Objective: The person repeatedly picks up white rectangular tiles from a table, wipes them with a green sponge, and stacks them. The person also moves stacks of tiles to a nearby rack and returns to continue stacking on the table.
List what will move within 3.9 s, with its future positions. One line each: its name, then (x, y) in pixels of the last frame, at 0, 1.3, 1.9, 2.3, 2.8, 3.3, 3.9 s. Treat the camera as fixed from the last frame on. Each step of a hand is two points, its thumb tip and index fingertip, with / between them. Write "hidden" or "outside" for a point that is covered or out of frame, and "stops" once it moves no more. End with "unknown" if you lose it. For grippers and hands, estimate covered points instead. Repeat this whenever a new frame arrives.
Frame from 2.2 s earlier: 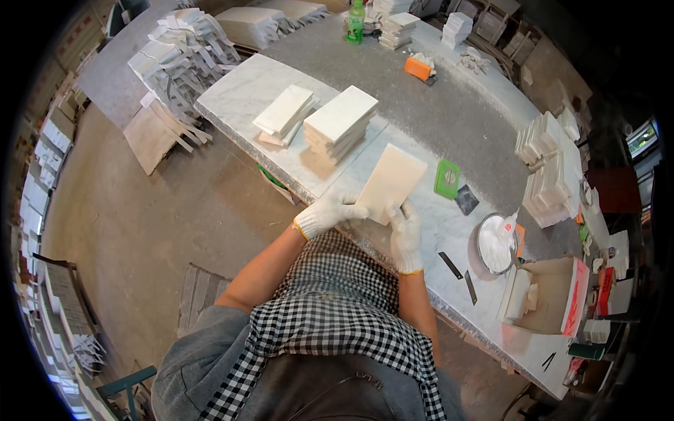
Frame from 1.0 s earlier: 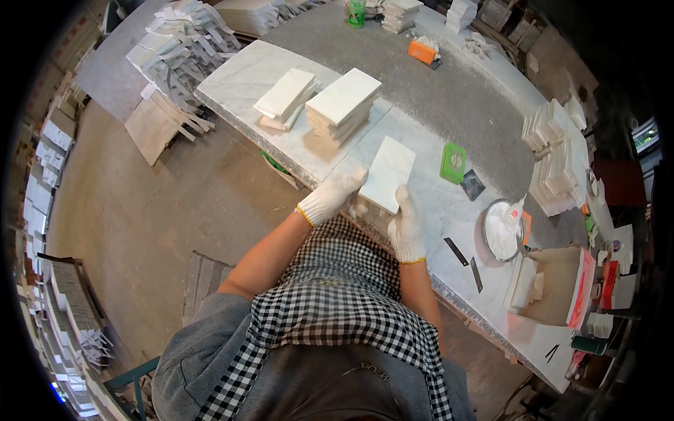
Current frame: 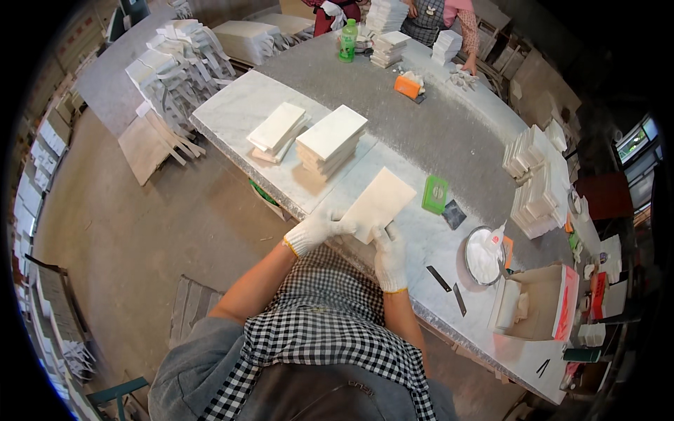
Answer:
white rectangular tile: (378, 204) (355, 214) (292, 114) (287, 118) (279, 120) stops
left hand: (356, 227)/(354, 226) (334, 191)/(357, 190) (310, 123)/(291, 110) (294, 122)/(280, 117) (294, 174)/(287, 164) (294, 174)/(298, 173) (320, 127)/(312, 133)
right hand: (376, 226)/(373, 213) (362, 224)/(380, 205) (373, 240)/(379, 228) (365, 242)/(368, 234) (365, 242)/(367, 234) (365, 242)/(369, 232) (352, 207)/(353, 200)

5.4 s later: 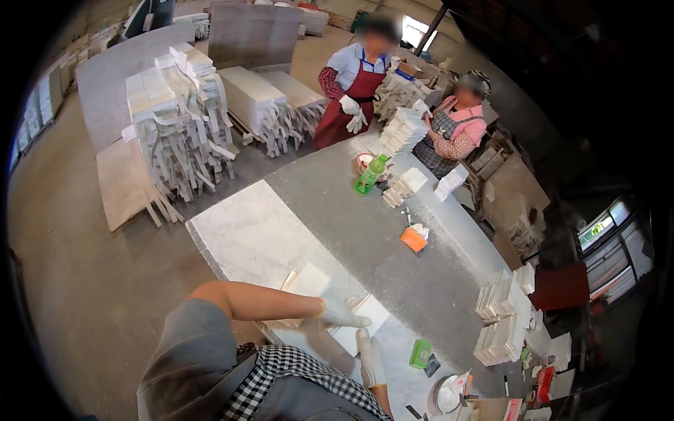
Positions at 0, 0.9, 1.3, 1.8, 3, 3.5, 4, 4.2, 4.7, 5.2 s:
stack of white marble tiles: (359, 323) (361, 324) (366, 331) (406, 368) (388, 375) (383, 372) (390, 370) stops
left hand: (370, 324)/(362, 309) (366, 324)/(360, 312) (373, 337)/(359, 329) (397, 378)/(400, 361) (369, 376)/(391, 355) (376, 368)/(391, 343) (338, 327)/(325, 315) (349, 325)/(335, 324) (357, 321)/(344, 322) (360, 317)/(352, 316)
right hand: (364, 328)/(356, 335) (361, 330)/(349, 335) (366, 342)/(352, 347) (380, 391)/(375, 390) (418, 382)/(411, 369) (424, 379)/(417, 367) (351, 360)/(356, 347) (352, 345)/(348, 339) (359, 333)/(343, 329) (366, 328)/(350, 327)

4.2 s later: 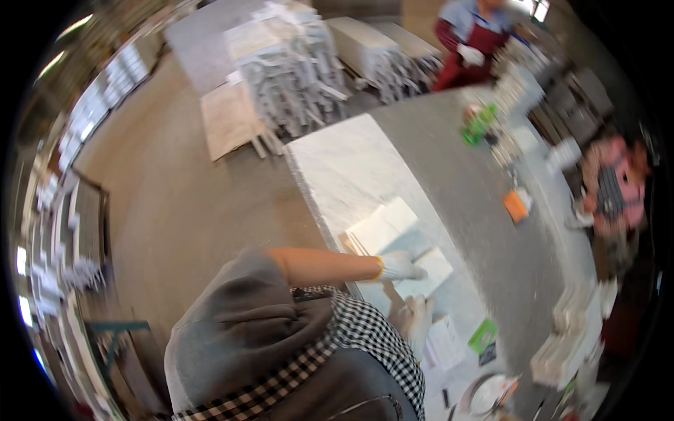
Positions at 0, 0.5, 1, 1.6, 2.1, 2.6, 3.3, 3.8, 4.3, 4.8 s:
stack of white marble tiles: (443, 342) (443, 342) (443, 342) (443, 342) (443, 342) (443, 342) (443, 342) (443, 342) (439, 332) (445, 325)
stack of white marble tiles: (424, 275) (423, 276) (427, 274) (418, 280) (439, 275) (439, 280) (437, 279) (434, 280) (432, 282) (397, 276)
left hand: (424, 275)/(411, 271) (434, 274)/(421, 272) (438, 270)/(431, 268) (433, 282)/(420, 272) (415, 288)/(427, 259) (414, 294)/(438, 254) (414, 295)/(434, 253) (414, 286)/(427, 262) (418, 288)/(427, 267) (388, 294)/(392, 258)
right hand: (420, 298)/(419, 292) (431, 287)/(418, 280) (440, 282)/(425, 279) (422, 285)/(417, 282) (407, 303)/(395, 296) (477, 275)/(462, 271) (464, 268)/(445, 267) (427, 348)/(461, 329) (430, 340)/(458, 322) (428, 319)/(450, 302)

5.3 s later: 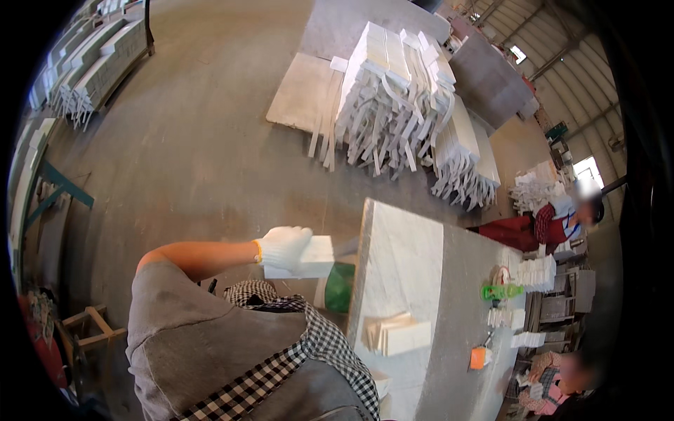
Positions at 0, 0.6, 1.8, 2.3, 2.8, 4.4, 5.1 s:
stack of white marble tiles: (378, 383) (336, 212) (286, 86) (301, 64) (319, 56) (338, 71) (340, 72)
stack of white marble tiles: (303, 258) (227, 190) (204, 67) (261, 44) (302, 46) (304, 72) (303, 70)
left hand: (301, 275)/(301, 243) (225, 199)/(219, 185) (206, 65)/(199, 65) (261, 41)/(259, 39) (304, 40)/(302, 42) (305, 65)/(302, 67) (305, 65)/(303, 67)
right hand: (376, 369)/(396, 367) (323, 205)/(339, 203) (282, 87)/(289, 91) (296, 66)/(303, 67) (318, 57)/(319, 57) (341, 73)/(340, 70) (324, 82)/(328, 87)

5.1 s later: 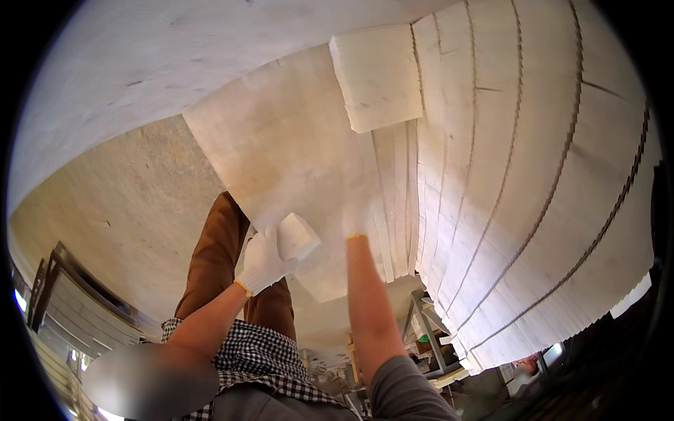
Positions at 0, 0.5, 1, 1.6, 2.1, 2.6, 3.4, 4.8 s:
stack of white marble tiles: (293, 240) (325, 190) (389, 137) (379, 133) (382, 135) (384, 141) (383, 140) hidden
left hand: (294, 260)/(278, 231) (353, 195)/(345, 169) (390, 149)/(390, 123) (369, 159)/(350, 147) (371, 151)/(357, 150) (365, 141)/(370, 138) (339, 113)/(343, 116) (269, 300)/(266, 289)
right hand: (353, 179)/(366, 173) (348, 198)/(346, 188) (405, 151)/(393, 137) (398, 149)/(385, 137) (379, 145)/(386, 139) (385, 147)/(379, 137) (331, 206)/(330, 200) (254, 337)/(252, 331)

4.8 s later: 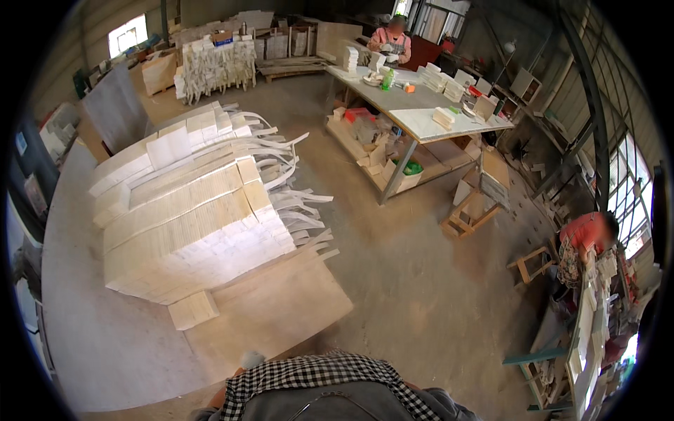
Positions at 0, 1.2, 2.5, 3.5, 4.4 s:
white rectangular tile: (444, 114) (444, 114) (444, 114) (438, 119) (426, 114)
small uneven pile of white tiles: (442, 119) (442, 119) (442, 119) (438, 126) (425, 120)
left hand: (263, 356)/(263, 357) (408, 260)/(404, 261) (453, 141)/(453, 143) (422, 124)/(421, 132) (411, 114)/(408, 120)
right hand: (367, 365)/(367, 366) (458, 299)/(456, 302) (470, 166)/(466, 168) (437, 115)/(430, 119) (427, 110)/(419, 112)

